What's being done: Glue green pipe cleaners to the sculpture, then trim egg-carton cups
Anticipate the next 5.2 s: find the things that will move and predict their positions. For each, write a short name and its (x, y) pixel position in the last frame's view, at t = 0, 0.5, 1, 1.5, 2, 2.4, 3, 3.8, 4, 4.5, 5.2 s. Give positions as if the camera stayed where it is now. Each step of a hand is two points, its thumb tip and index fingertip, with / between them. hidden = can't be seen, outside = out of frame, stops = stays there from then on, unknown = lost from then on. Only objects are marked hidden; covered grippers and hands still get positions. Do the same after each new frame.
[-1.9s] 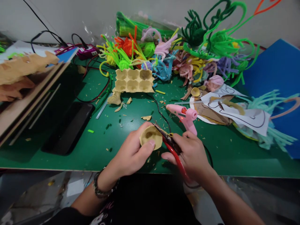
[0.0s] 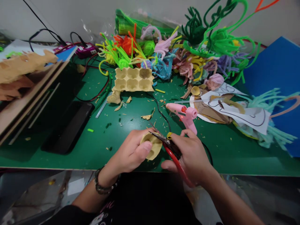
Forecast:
tan egg-carton cup: (152, 145) (154, 134) (154, 138) (151, 138) (154, 141) (153, 138) (153, 141) (152, 143) (151, 139) (154, 142) (157, 138)
left hand: (154, 141)/(158, 150) (159, 140)/(160, 135) (155, 143)/(157, 143) (151, 139)/(155, 138) (153, 143)/(159, 143) (153, 139)/(159, 132) (151, 140)/(163, 142) (148, 137)/(160, 142) (153, 139)/(158, 133) (151, 143)/(162, 143) (157, 137)/(160, 134)
right hand: (160, 168)/(173, 153) (160, 151)/(175, 149) (160, 161)/(174, 147) (160, 161)/(174, 149) (158, 162)/(174, 148) (159, 154)/(176, 150) (159, 164)/(173, 147) (160, 158)/(175, 152) (158, 154)/(174, 151) (160, 162)/(174, 148) (158, 149)/(175, 149)

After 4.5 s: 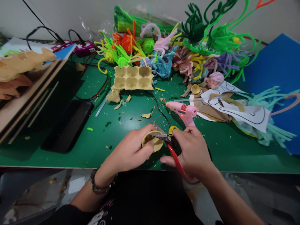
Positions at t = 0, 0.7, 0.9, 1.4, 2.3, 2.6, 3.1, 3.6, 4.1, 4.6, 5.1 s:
tan egg-carton cup: (153, 141) (156, 136) (155, 136) (153, 140) (154, 146) (153, 146) (151, 145) (151, 151) (153, 146) (154, 153) (156, 157)
red and yellow handled scissors: (171, 143) (171, 140) (172, 138) (172, 145) (173, 146) (172, 145) (174, 150) (175, 154) (176, 149) (176, 154) (177, 152)
left hand: (151, 141)/(162, 141) (156, 136)/(160, 132) (153, 131)/(158, 134) (155, 140)/(164, 144) (155, 139)/(159, 148) (154, 139)/(156, 152) (159, 147)/(158, 150) (157, 154)/(156, 158) (155, 148)/(155, 156) (158, 154)/(153, 160) (157, 154)/(153, 163)
right hand: (160, 160)/(174, 146) (158, 147)/(175, 147) (162, 153)/(174, 142) (162, 168)/(177, 148) (165, 165)/(177, 149) (163, 160)/(178, 150) (165, 171)/(178, 150) (168, 172)/(181, 157) (167, 173)/(181, 151) (172, 177)/(183, 157) (172, 177)/(183, 156)

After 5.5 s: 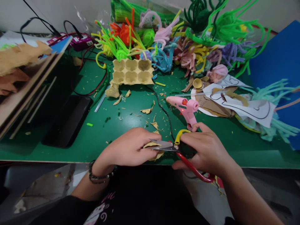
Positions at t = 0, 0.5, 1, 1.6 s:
tan egg-carton cup: (155, 151) (154, 150) (155, 148) (159, 140)
red and yellow handled scissors: (177, 149) (177, 149) (177, 146) (180, 142)
left hand: (155, 149)/(151, 155) (155, 148)/(150, 154) (154, 145)/(151, 153) (168, 155)/(163, 142)
right hand: (170, 169)/(182, 151) (169, 165)/(184, 152) (169, 159)/(183, 148) (170, 152)/(185, 149)

